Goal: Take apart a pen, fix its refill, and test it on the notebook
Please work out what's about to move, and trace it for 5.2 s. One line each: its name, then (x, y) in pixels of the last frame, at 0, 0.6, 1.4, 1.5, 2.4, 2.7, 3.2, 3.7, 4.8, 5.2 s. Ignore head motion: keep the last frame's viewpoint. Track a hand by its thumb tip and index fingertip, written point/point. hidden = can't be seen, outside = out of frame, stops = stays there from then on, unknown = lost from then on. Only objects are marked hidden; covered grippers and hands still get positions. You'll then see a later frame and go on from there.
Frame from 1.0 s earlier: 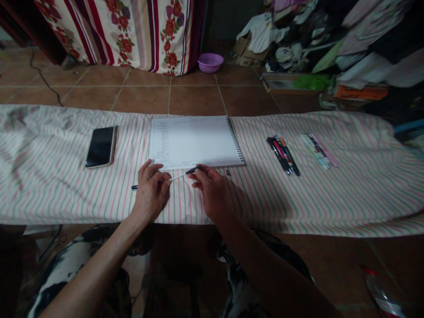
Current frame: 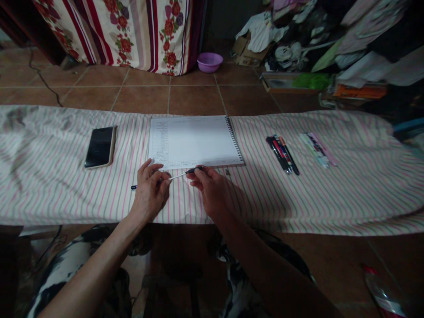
left hand: (167, 179)/(168, 180) (167, 179)/(169, 180) (167, 180)/(169, 180) (168, 180)/(169, 180) (147, 178)/(148, 177) (160, 182)/(162, 179) (166, 181)/(169, 180) stops

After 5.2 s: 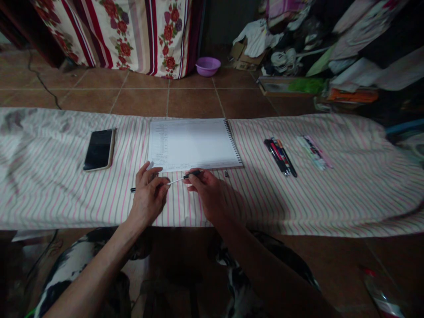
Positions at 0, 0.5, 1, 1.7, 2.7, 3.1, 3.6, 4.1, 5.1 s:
left hand: (166, 183)/(169, 184) (166, 183)/(168, 184) (167, 184)/(168, 184) (154, 184)/(154, 182) (156, 186)/(158, 185) stops

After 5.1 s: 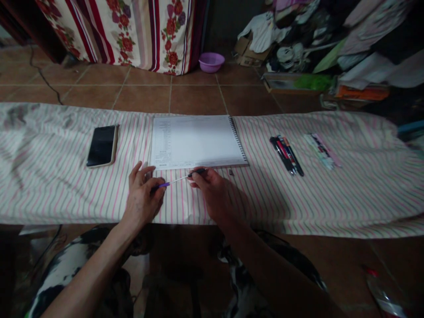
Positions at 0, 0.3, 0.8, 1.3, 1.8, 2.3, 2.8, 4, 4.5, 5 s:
purple pen barrel: (154, 186) (156, 186) (156, 187) (158, 188) (159, 187) (161, 188) (162, 187) (166, 184) (169, 182) (172, 181)
left hand: (162, 185)/(163, 184) (163, 185)/(165, 183) (165, 185)/(166, 182) (171, 185)/(170, 182) (171, 184)/(172, 183) (174, 185)/(174, 184) (175, 184)/(176, 182) (177, 184)/(178, 181) (177, 182)/(179, 179) (180, 181)/(184, 177)
right hand: (193, 173)/(193, 172) (193, 172)/(193, 172) (192, 173)/(192, 172) (191, 173)/(192, 172) (191, 173)/(192, 172) (190, 174)/(191, 172) (186, 179)/(186, 175) (183, 182)/(184, 177) (184, 180)/(184, 177) (186, 177)/(187, 173)

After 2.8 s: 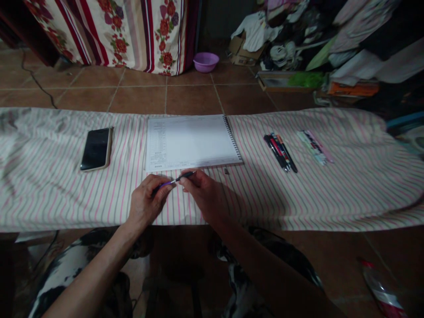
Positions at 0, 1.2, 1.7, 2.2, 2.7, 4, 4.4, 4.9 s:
purple pen barrel: (158, 188) (162, 186) (164, 183) (168, 182) stops
left hand: (171, 185)/(172, 183) (173, 185)/(174, 182) (172, 183)/(175, 180) (176, 182)/(179, 178) stops
right hand: (182, 180)/(182, 176) (179, 182)/(179, 177) (180, 181)/(180, 178) (182, 177)/(183, 174) (186, 176)/(184, 173) (186, 175)/(186, 176) (185, 175)/(186, 177) (188, 175)/(186, 168)

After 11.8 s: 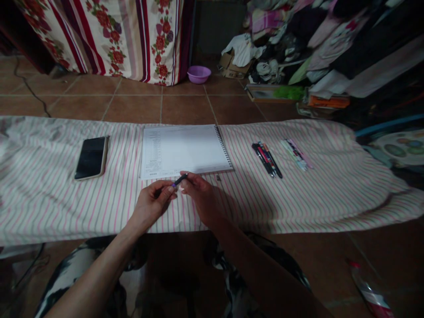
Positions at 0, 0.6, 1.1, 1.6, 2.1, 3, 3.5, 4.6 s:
purple pen barrel: (169, 188) (169, 189) (169, 188) (170, 188) (171, 186) (182, 176) (175, 178) (171, 180)
black pen grip with white refill: (182, 178) (183, 181) (183, 180) (184, 180) (186, 180) (201, 174) (197, 176) (192, 176)
left hand: (174, 187)/(174, 186) (174, 188)/(175, 187) (174, 188)/(175, 187) (174, 189)/(176, 188) (174, 188)/(176, 188) (155, 181)/(155, 173) (180, 180)/(182, 172) (178, 179)/(179, 179)
right hand: (182, 181)/(179, 174) (180, 183)/(180, 182) (181, 183)/(178, 180) (181, 183)/(178, 178) (182, 182)/(179, 180) (198, 172)/(197, 174) (190, 180)/(188, 175) (188, 176)/(187, 184)

